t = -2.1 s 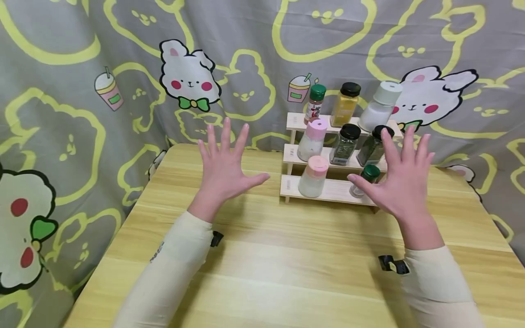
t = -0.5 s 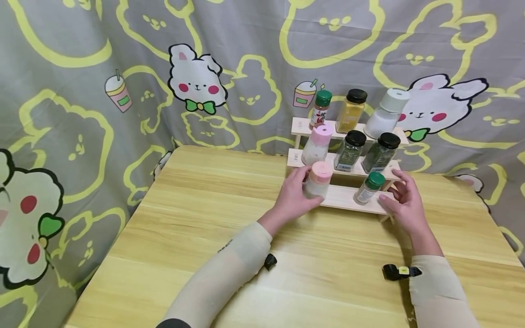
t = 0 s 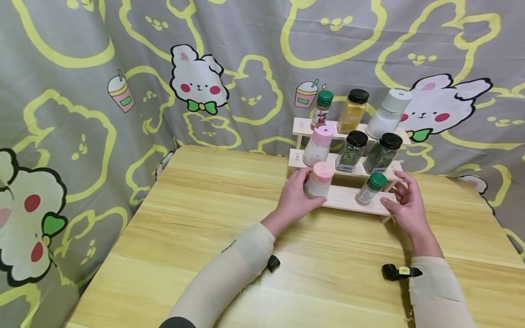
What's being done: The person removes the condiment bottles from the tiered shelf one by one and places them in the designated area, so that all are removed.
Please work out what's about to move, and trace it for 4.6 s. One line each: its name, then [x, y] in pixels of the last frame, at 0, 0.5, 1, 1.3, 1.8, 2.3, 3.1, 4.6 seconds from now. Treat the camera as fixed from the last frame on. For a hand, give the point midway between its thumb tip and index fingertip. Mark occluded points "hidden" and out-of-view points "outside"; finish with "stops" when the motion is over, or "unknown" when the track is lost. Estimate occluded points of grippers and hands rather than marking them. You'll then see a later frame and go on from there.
shaker with peach-pink cap: [319, 180] [318, 180] [315, 180] [307, 176] [288, 158] [270, 142] [268, 143] [260, 154]
left hand: [321, 185] [321, 185] [319, 184] [310, 180] [291, 162] [273, 146] [270, 145] [262, 155]

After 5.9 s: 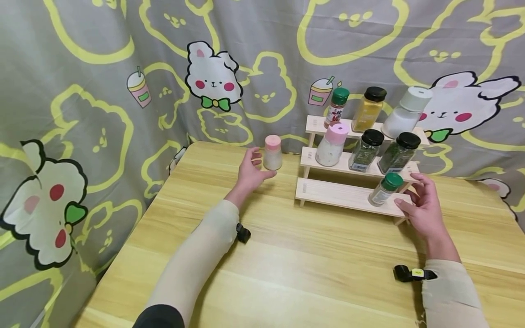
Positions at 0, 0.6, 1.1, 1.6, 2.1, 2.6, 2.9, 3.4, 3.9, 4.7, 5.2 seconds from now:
small green-capped spice bottle: [386, 189] [386, 189] [386, 189] [386, 189] [386, 189] [386, 189] [386, 189] [388, 188] [386, 189] [378, 191] [364, 191]
left hand: [268, 160] [293, 172] [316, 179] [336, 184] [356, 187] [377, 191] [387, 191] [393, 190] [390, 191] [382, 193] [370, 192]

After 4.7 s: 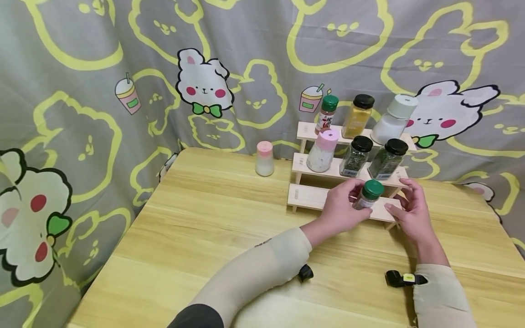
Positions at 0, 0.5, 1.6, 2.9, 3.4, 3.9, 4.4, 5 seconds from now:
small green-capped spice bottle: [368, 196] [354, 196] [290, 183] [239, 156] stops
left hand: [372, 198] [360, 198] [294, 183] [242, 157] stops

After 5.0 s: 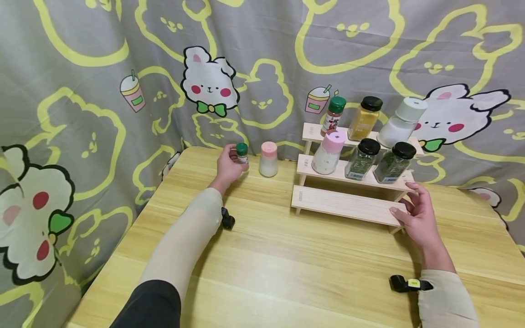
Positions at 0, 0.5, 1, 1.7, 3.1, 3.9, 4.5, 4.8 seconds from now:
left hand: [243, 156] [239, 155] [240, 157] [255, 151] [322, 147] [334, 149] stops

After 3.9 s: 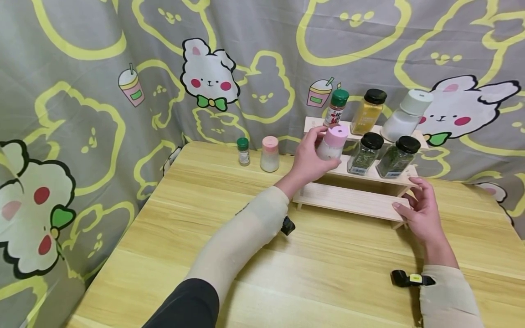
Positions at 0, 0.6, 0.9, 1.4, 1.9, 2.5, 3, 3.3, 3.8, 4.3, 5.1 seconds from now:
shaker with lilac-pink cap: [332, 145] [333, 144] [331, 143] [325, 140] [311, 137] [279, 137] [254, 132] [236, 132] [216, 132] [212, 135] [215, 143]
left hand: [336, 144] [335, 143] [333, 141] [327, 140] [312, 137] [280, 135] [254, 130] [236, 129] [216, 131] [211, 134] [214, 142]

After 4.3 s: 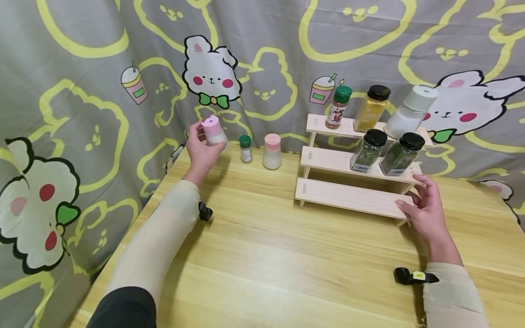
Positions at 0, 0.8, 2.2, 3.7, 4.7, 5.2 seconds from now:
shaker with lilac-pink cap: [214, 133] [218, 140] [220, 143] stops
left hand: [214, 132] [217, 140] [218, 143] [218, 142] [254, 137] [275, 135]

